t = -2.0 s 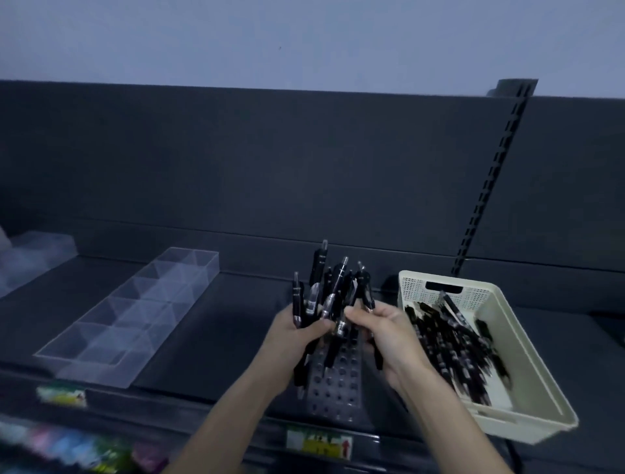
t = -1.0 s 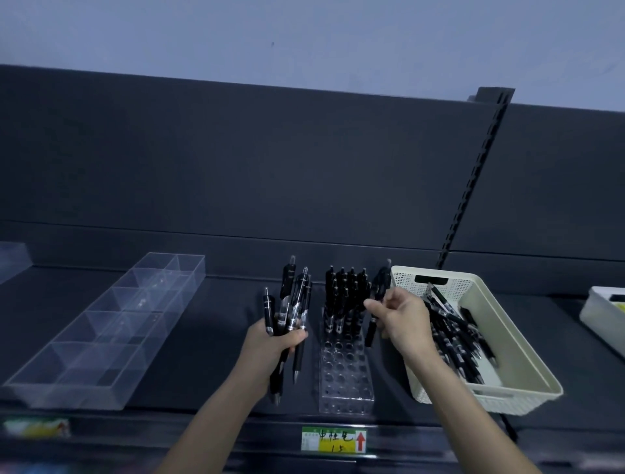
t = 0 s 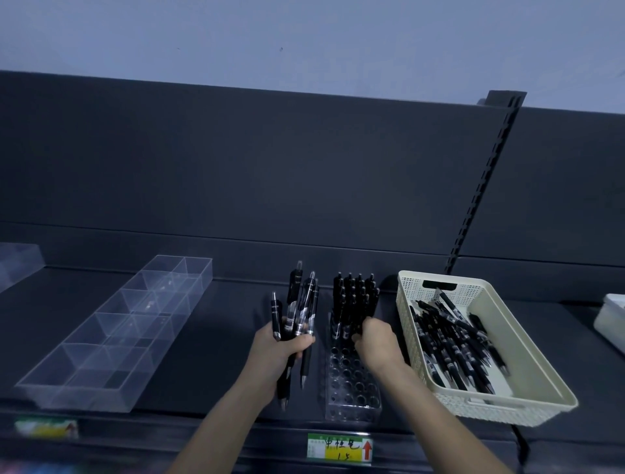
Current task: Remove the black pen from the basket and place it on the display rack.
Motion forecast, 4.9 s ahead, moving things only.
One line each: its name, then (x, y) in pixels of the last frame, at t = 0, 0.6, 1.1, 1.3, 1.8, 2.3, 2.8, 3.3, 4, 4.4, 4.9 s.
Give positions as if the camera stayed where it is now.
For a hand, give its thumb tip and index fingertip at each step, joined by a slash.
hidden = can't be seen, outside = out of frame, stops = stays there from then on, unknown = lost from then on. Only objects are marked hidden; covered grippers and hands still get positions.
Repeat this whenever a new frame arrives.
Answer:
bunch of black pens: (294, 327) (324, 333) (304, 332) (300, 332) (304, 332) (277, 344) (277, 344) (287, 343) (318, 354) (292, 345) (287, 348)
black pen: hidden (349, 325) (382, 310) (373, 318) hidden hidden hidden hidden hidden hidden hidden
black pen: hidden hidden hidden hidden (326, 321) (365, 310) (339, 327) (340, 328) hidden hidden hidden
black pen: hidden hidden hidden hidden hidden hidden hidden hidden (338, 345) (367, 319) (352, 331)
black pen: hidden hidden hidden hidden hidden hidden hidden hidden (331, 325) (299, 321) (302, 328)
left hand: (312, 340)/(307, 333) (348, 342)/(344, 335) (318, 336)/(324, 338) (317, 337)/(318, 335) (328, 346)/(321, 340) (295, 334)/(293, 339) (287, 344)/(293, 339) (300, 342)/(307, 344) (335, 350)/(341, 352) (303, 337)/(311, 327) (298, 340)/(307, 337)
right hand: (361, 335)/(361, 337) (341, 319)/(355, 336) (383, 311)/(385, 312) (371, 320)/(373, 322) (350, 315)/(349, 324) (355, 303)/(356, 309) (338, 333)/(341, 330) (337, 334)/(342, 327) (333, 332)/(346, 344) (361, 306)/(369, 310) (346, 335)/(350, 335)

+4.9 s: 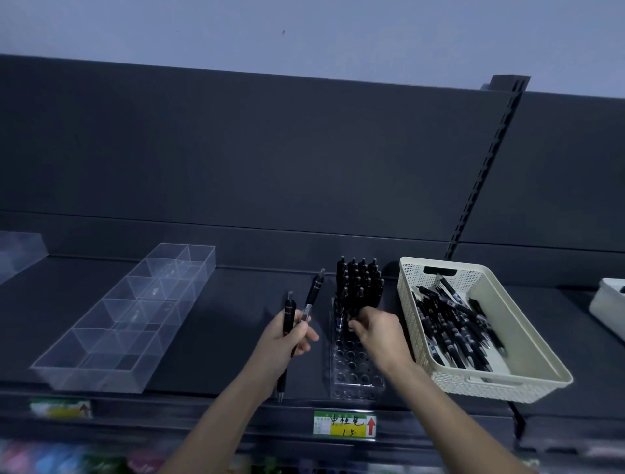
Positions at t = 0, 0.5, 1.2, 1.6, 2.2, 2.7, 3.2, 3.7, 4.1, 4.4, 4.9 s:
bunch of black pens: (294, 330) (325, 341) (309, 331) (314, 335) (353, 337) (391, 304) (379, 313) hidden hidden hidden hidden
black pen: (308, 311) (359, 314) (373, 311) (366, 314) hidden hidden hidden hidden hidden hidden hidden
bunch of black pens: hidden hidden hidden hidden hidden hidden hidden hidden (458, 330) (439, 326) (431, 323)
left hand: (304, 322)/(313, 319) (346, 328)/(356, 329) (308, 326)/(315, 327) (315, 333)/(324, 321) (360, 337)/(357, 330) (355, 354)/(355, 337) (358, 356)/(355, 340) (384, 334)/(386, 328) (452, 321)/(457, 330) (458, 330)/(421, 303) (447, 329)/(414, 298)
right hand: (350, 318)/(354, 319) (353, 311)/(357, 326) (368, 309)/(372, 314) (366, 311)/(369, 314) (358, 316)/(354, 315) (395, 293)/(396, 301) (379, 308)/(383, 312) (453, 316)/(446, 303) (497, 322)/(485, 312) (480, 321)/(465, 312) (456, 312)/(459, 306)

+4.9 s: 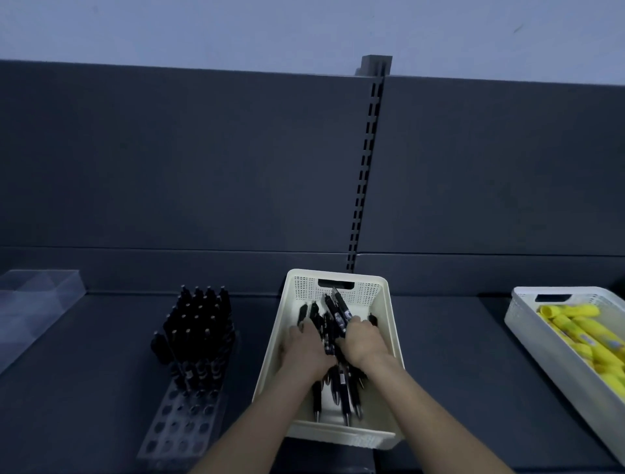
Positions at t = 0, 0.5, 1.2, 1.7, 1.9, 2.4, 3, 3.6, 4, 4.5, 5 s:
bunch of black pens: (317, 350) (313, 340) (303, 324) (168, 375) (81, 388) (40, 410) (45, 415) (54, 411) (66, 390) (62, 382) (68, 404)
black pen: (347, 323) (360, 316) (346, 327) (233, 356) (193, 360) (155, 381) (179, 370) (170, 376) hidden hidden hidden
black pen: hidden hidden hidden (196, 396) (108, 414) (51, 444) (58, 446) (66, 442) (78, 425) (143, 402) (181, 361)
left hand: (331, 358)/(304, 320) (322, 329)/(307, 327) (329, 307)/(319, 320) (201, 353)/(184, 359) (119, 374)/(92, 381) (71, 404)/(47, 406) (77, 406)/(56, 407) (84, 401)/(64, 403) (100, 381)/(87, 389) (93, 387)/(80, 379) (91, 389)/(91, 402)
right hand: (342, 337)/(352, 328) (357, 322)/(352, 332) (340, 341)/(330, 347) (227, 381)/(211, 403) (193, 361)/(178, 401) (146, 395)/(133, 403) (170, 380)/(176, 377) (161, 383)/(171, 377) (67, 428)/(66, 438) (144, 400)/(143, 400) (180, 347)/(184, 328)

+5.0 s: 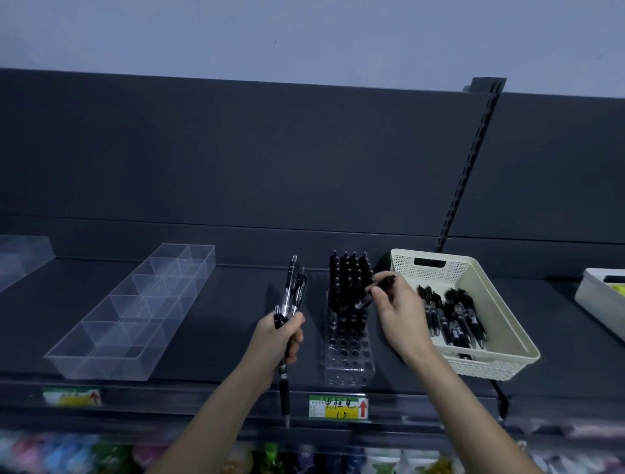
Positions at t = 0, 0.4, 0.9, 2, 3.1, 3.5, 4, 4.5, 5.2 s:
bunch of black pens: (287, 324) (283, 327) (286, 326) (290, 328) (322, 353) (287, 370) (300, 357) (332, 339) (339, 323)
black pen: (373, 294) (354, 308) (349, 312) hidden hidden hidden hidden hidden hidden
black pen: hidden hidden (298, 307) (380, 296) hidden hidden hidden hidden hidden
black pen: hidden hidden hidden (301, 303) (353, 325) (380, 302) (369, 314) hidden hidden
left hand: (300, 315)/(302, 324) (295, 320)/(293, 329) (297, 320)/(298, 333) (304, 315)/(310, 325) (348, 330)/(360, 339) (316, 308)/(312, 331) (311, 327)/(310, 334) (341, 304)/(318, 308) (313, 376)/(328, 367)
right hand: (374, 284)/(370, 273) (346, 305)/(351, 292) (348, 304)/(347, 309) (380, 291)/(384, 297) (360, 315)/(368, 330) (386, 292)/(388, 295) (368, 312)/(374, 303) (326, 335)/(334, 339) (339, 322)/(340, 328)

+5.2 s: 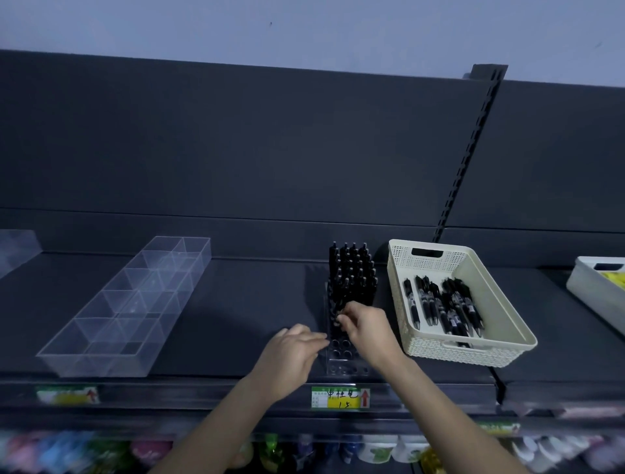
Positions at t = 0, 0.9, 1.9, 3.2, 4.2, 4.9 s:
bunch of black pens: hidden (443, 301) (425, 300) (366, 311) (293, 318) (316, 316)
black pen: hidden hidden (446, 301) (421, 315) (348, 310) hidden
black pen: hidden hidden hidden (381, 311) (311, 320) (342, 315)
left hand: (315, 368)/(330, 358) (409, 311)/(416, 303) (422, 302)/(421, 297) (381, 320)/(379, 317) (313, 330)/(309, 327) (342, 334)/(332, 330)
right hand: (340, 314)/(341, 319) (474, 309)/(467, 302) (437, 299)/(449, 303) (414, 313)/(415, 307) (347, 312)/(349, 310) (338, 312)/(345, 327)

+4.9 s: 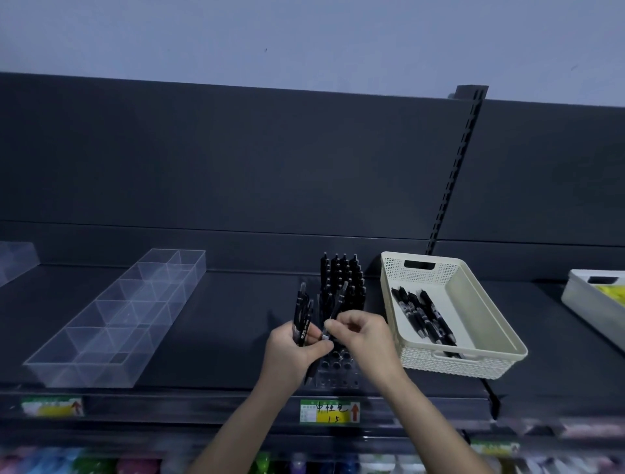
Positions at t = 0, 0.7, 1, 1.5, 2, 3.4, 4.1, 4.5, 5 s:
bunch of black pens: (303, 324) (299, 350) (299, 345) (315, 338) (308, 332) (325, 344) (331, 331) (331, 332) hidden
black pen: (329, 324) (352, 324) (353, 326) hidden hidden hidden hidden hidden hidden
black pen: hidden hidden hidden (325, 328) (381, 317) hidden hidden hidden hidden
left hand: (330, 344)/(320, 339) (309, 343)/(321, 339) (308, 336)/(311, 329) (323, 337)/(327, 341) (317, 331)/(316, 350) (327, 347)/(322, 343) (325, 359)/(321, 339) (326, 359)/(320, 340) (342, 349)/(340, 342)
right hand: (325, 321)/(331, 335) (350, 319)/(351, 315) (352, 324)/(359, 333) (345, 321)/(341, 322) (381, 301)/(394, 311) (325, 327)/(338, 341) (329, 322)/(342, 331) (328, 322)/(339, 331) (387, 318)/(386, 317)

